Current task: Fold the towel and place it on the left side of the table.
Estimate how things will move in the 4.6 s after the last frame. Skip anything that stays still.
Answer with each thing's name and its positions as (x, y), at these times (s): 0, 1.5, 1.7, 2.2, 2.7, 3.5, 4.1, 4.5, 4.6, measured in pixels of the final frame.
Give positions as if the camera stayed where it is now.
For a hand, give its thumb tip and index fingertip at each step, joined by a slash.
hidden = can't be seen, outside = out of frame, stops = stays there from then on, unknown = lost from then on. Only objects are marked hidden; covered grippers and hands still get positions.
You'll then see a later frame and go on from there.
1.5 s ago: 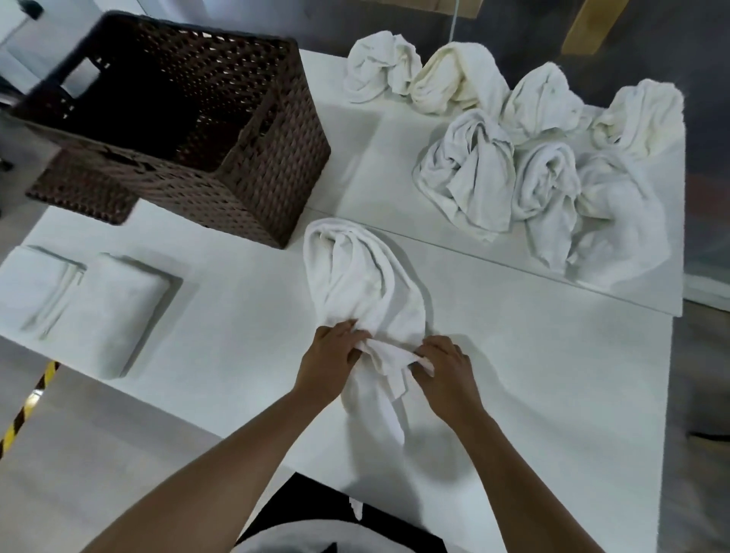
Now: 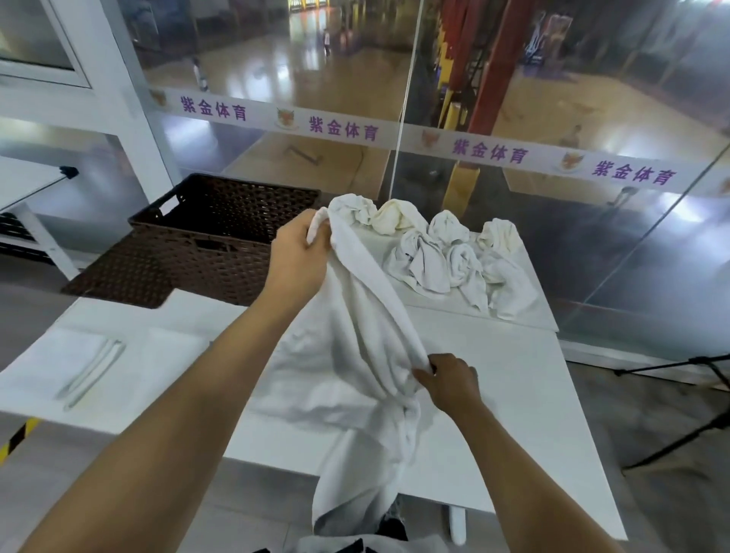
white towel with embossed lettering: (348, 365) (449, 531) (441, 492) (419, 422) (415, 401) stops
left hand: (324, 220)/(324, 247) (226, 406)/(232, 443) (214, 402)/(220, 413) (251, 314)/(258, 322) (289, 288)/(292, 294) (371, 393)/(358, 359) (414, 409)/(407, 380) (506, 487)/(485, 439) (541, 512)/(512, 458)
right hand: (419, 368)/(428, 379) (678, 513)/(660, 513) (664, 475)/(645, 471) (572, 363)/(572, 367) (535, 335)/(537, 339) (492, 426)/(504, 403) (518, 419)/(510, 397) (560, 420)/(544, 400) (569, 416)/(552, 394)

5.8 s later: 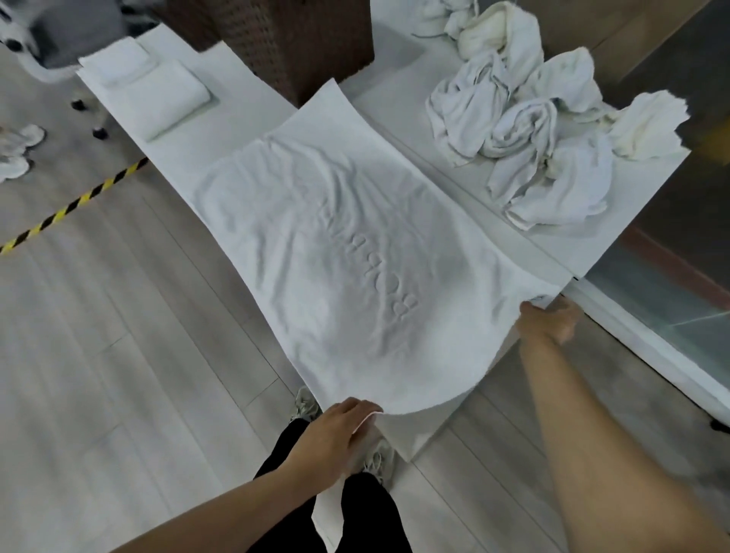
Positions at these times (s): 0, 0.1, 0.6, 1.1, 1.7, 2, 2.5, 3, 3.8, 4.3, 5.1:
white towel with embossed lettering: (359, 262) (354, 256) (318, 224) (306, 214) (298, 216) (299, 221) (306, 195) (308, 195) (307, 213) (273, 223) (292, 226)
left hand: (372, 421)/(384, 410) (355, 398)/(361, 403) (243, 293)/(238, 319) (149, 190)/(170, 212) (165, 149)/(175, 166) (174, 164)/(175, 179) (183, 170)/(181, 171) (168, 212)/(207, 188) (176, 213)/(197, 200) (145, 190)/(148, 188) (224, 115)/(225, 124)
right hand: (528, 305)/(546, 297) (528, 298)/(540, 301) (472, 171)/(471, 167) (365, 69)/(358, 64) (319, 69)/(314, 63) (312, 80)/(311, 79) (276, 208)/(286, 206) (223, 271)/(267, 253) (255, 317)/(273, 283) (234, 289)/(242, 293) (336, 208)/(330, 220)

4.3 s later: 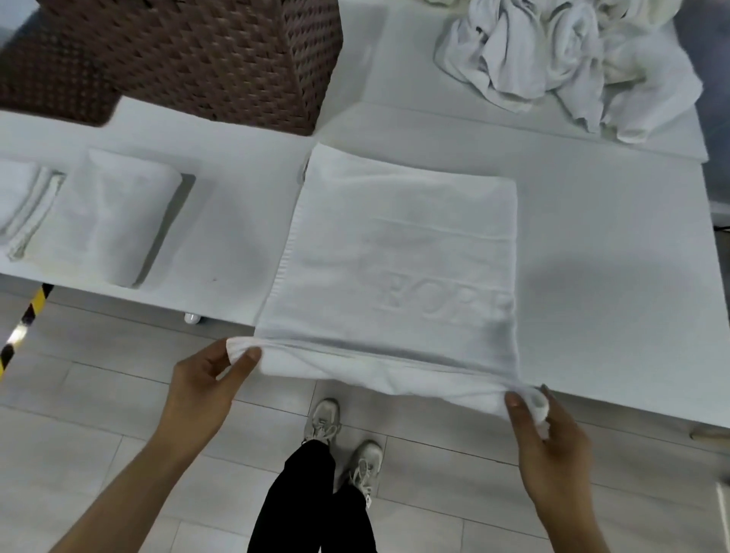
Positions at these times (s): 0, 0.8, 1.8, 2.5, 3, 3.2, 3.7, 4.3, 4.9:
white towel with embossed lettering: (394, 285) (398, 273) (406, 264) (386, 257) (382, 260) (372, 266) (365, 296) (351, 280) (364, 280)
left hand: (258, 351)/(263, 345) (288, 183)/(292, 194) (360, 263)/(375, 243) (370, 349)/(369, 323) (352, 345)/(363, 320) (338, 324)/(339, 313) (275, 284)/(289, 295) (263, 250)/(263, 251) (293, 255)/(297, 223)
right hand: (507, 395)/(508, 391) (528, 220)/(519, 238) (462, 275)/(481, 248) (435, 329)/(443, 303) (441, 319)/(435, 317) (450, 312)/(432, 329) (418, 368)/(418, 321) (397, 271)/(399, 275) (412, 275)/(413, 275)

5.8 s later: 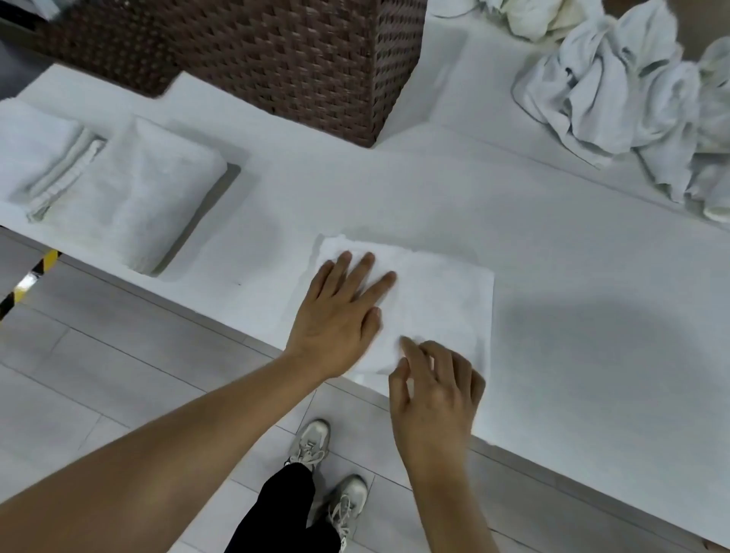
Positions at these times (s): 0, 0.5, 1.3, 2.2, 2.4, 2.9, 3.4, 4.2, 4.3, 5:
white towel with embossed lettering: (411, 310) (332, 259) (292, 236) (292, 213) stops
white towel with blue tag: (576, 95) (576, 95) (576, 95) (576, 95) (576, 95) (576, 95) (564, 95) (522, 148) (516, 164) (555, 183)
left hand: (371, 309)/(383, 276) (291, 310)/(279, 269) (259, 301)/(253, 267) (436, 96)/(458, 54) (537, 72)/(548, 48) (605, 87)/(611, 70) (591, 126)/(624, 105) (556, 172)/(558, 171) (551, 188)/(552, 184) (613, 149)/(600, 158)
right hand: (411, 363)/(407, 344) (351, 286)/(359, 260) (323, 259)/(327, 225) (595, 144)/(630, 72) (678, 151)/(719, 86) (666, 131)/(681, 98) (641, 158)/(646, 138) (579, 191)/(587, 170) (570, 195)/(576, 176) (635, 164)/(627, 154)

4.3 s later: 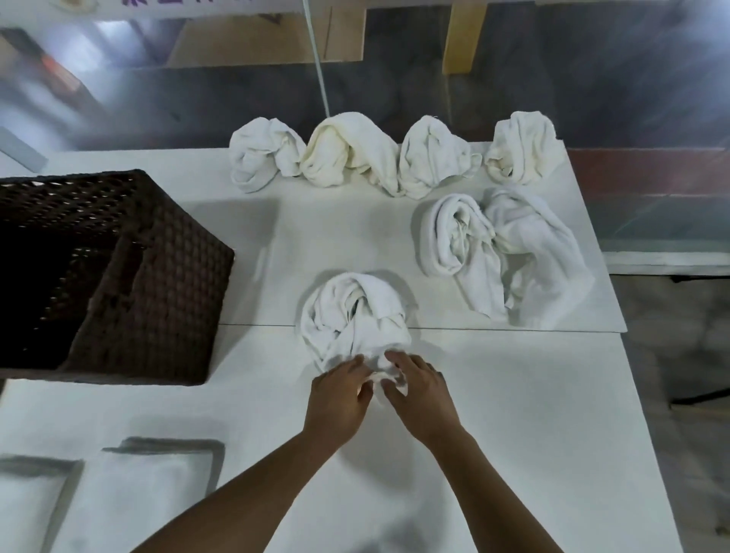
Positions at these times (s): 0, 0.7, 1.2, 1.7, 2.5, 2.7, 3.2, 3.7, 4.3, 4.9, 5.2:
white towel with blue tag: (355, 322) (325, 457) outside outside outside (269, 451) (195, 5) (276, 164) outside outside (366, 516)
left hand: (368, 380)/(373, 365) outside outside outside outside outside unknown
right hand: (384, 386)/(386, 360) (311, 548)/(296, 551) outside outside unknown

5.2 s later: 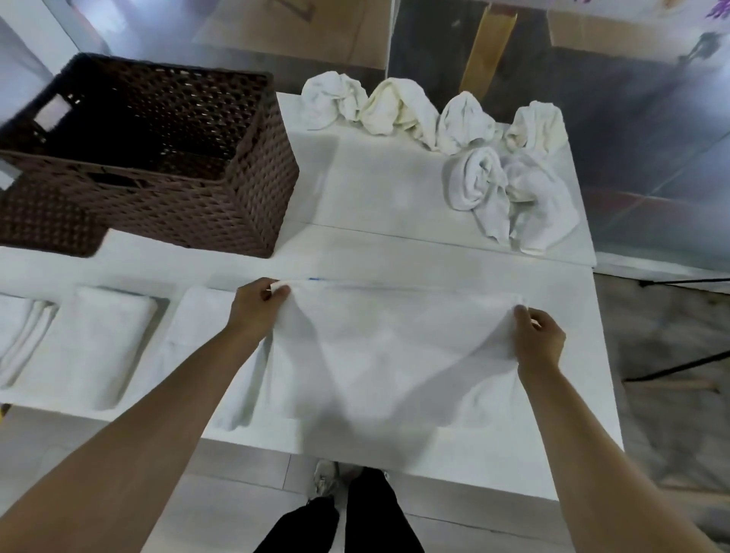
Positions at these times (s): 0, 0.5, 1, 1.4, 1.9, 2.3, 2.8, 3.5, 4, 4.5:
white towel with blue tag: (394, 353) (393, 340) (387, 347) (395, 363) (400, 364) (403, 364) (405, 366) (401, 450) (392, 404) (389, 388)
left hand: (285, 288)/(286, 292) (313, 309)/(306, 293) (338, 413)/(343, 381) (345, 369)/(351, 343) (353, 372)/(364, 338) (346, 511)/(361, 450) (351, 473)/(360, 446) (338, 498)/(335, 508) (309, 370)/(303, 403) (350, 374)/(336, 350)
right hand: (520, 311)/(514, 316) (493, 314)/(496, 306) (455, 376)/(454, 342) (444, 460)/(457, 420) (417, 481)/(421, 438) (425, 496)/(425, 442) (429, 485)/(431, 443) (492, 508)/(494, 515) (450, 342)/(454, 345) (440, 327)/(441, 332)

